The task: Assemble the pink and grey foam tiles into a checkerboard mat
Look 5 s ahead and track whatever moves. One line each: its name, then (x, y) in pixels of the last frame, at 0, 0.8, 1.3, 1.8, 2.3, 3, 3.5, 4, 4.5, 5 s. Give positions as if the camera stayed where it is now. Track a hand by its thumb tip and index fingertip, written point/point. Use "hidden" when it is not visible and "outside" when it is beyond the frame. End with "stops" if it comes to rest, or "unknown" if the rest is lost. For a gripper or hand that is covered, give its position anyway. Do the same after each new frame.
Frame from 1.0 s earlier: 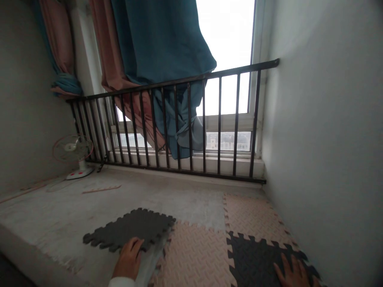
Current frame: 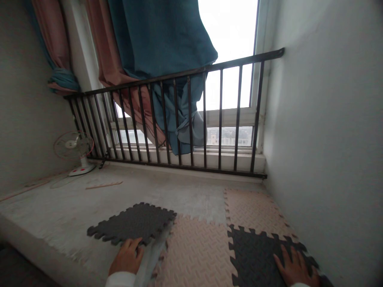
grey foam tile: (134, 224) (132, 230) (137, 233) (190, 194) (205, 202) stops
left hand: (137, 244)/(142, 238) (127, 257)/(130, 253) (136, 256)/(138, 251) (193, 206)/(191, 203) (226, 222)/(223, 218) (229, 221)/(225, 219) (225, 224)/(217, 213) (208, 225)/(203, 214) (192, 223)/(187, 213) (189, 223)/(183, 213)
right hand: (275, 256)/(282, 246) (275, 254)/(282, 245) (275, 254)/(282, 245) (276, 255)/(282, 246) (275, 256)/(281, 246) (276, 257)/(281, 247) (276, 258)/(282, 247) (276, 258)/(283, 247) (276, 258)/(283, 247) (270, 247)/(276, 240)

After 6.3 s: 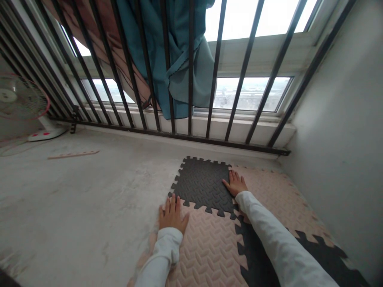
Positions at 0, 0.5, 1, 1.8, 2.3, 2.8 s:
pink foam tile: (197, 246) (197, 246) (197, 246) (197, 246) (197, 246) (186, 271)
grey foam tile: (296, 261) (296, 261) (296, 261) (296, 261) outside outside
left hand: (185, 212)/(179, 197) (188, 216)/(187, 201) outside/(208, 264) outside outside outside
right hand: (224, 179)/(230, 172) (222, 215)/(227, 201) outside/(219, 275) outside unknown

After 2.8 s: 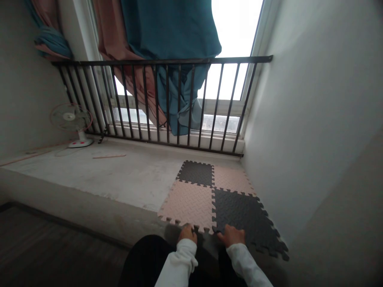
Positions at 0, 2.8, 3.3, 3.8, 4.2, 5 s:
grey foam tile: (196, 173) (196, 173) (196, 173) (196, 173) (196, 173) (189, 164)
pink foam tile: (189, 204) (190, 207) (171, 184) (130, 162) (189, 169) (192, 177)
left hand: (192, 233)/(193, 230) (195, 214)/(195, 215) (152, 181)/(153, 184) (134, 185)/(130, 183) (193, 180)/(191, 178) (200, 185)/(199, 183)
right hand: (220, 232)/(225, 232) (208, 189)/(213, 189) unknown

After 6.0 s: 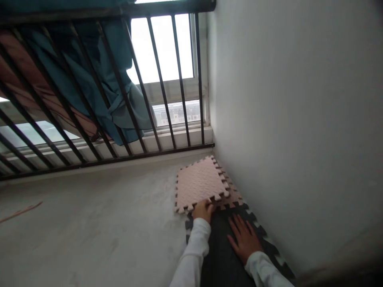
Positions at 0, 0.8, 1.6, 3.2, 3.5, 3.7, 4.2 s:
pink foam tile: (199, 184) (208, 184) (142, 193) (103, 252) (104, 250) (106, 248) (62, 254)
pink foam tile: (233, 195) (233, 195) (125, 256) outside stops
grey foam tile: (227, 247) (227, 247) (227, 247) (227, 247) (218, 244) (212, 242) (194, 236)
left hand: (203, 201)/(204, 198) (190, 193)/(185, 195) (102, 213)/(102, 208) outside/(137, 273) (132, 267)/(136, 260) (134, 265)/(136, 257) outside

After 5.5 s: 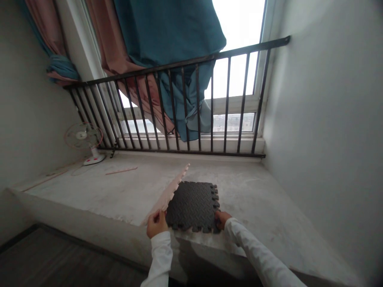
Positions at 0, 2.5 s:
left hand: (160, 209)/(160, 210) (160, 224)/(161, 226)

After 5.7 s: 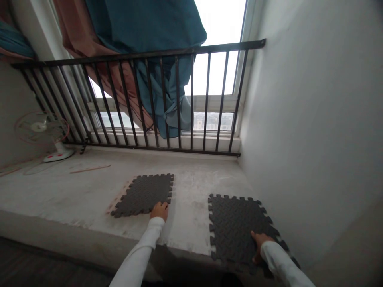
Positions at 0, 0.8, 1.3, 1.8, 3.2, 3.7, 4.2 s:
grey foam tile: (147, 195) (189, 228) (179, 215) (183, 223) stops
left hand: (167, 208)/(167, 207) (226, 274)/(224, 258) (206, 246)/(207, 241) (215, 261)/(214, 249) (209, 249)/(207, 232) (180, 240)/(176, 222) (172, 247)/(172, 227)
right hand: (260, 263)/(250, 231) (258, 262)/(245, 232) (257, 265)/(250, 230) (257, 264)/(247, 231) (257, 264)/(248, 231) (253, 261)/(253, 240) unknown

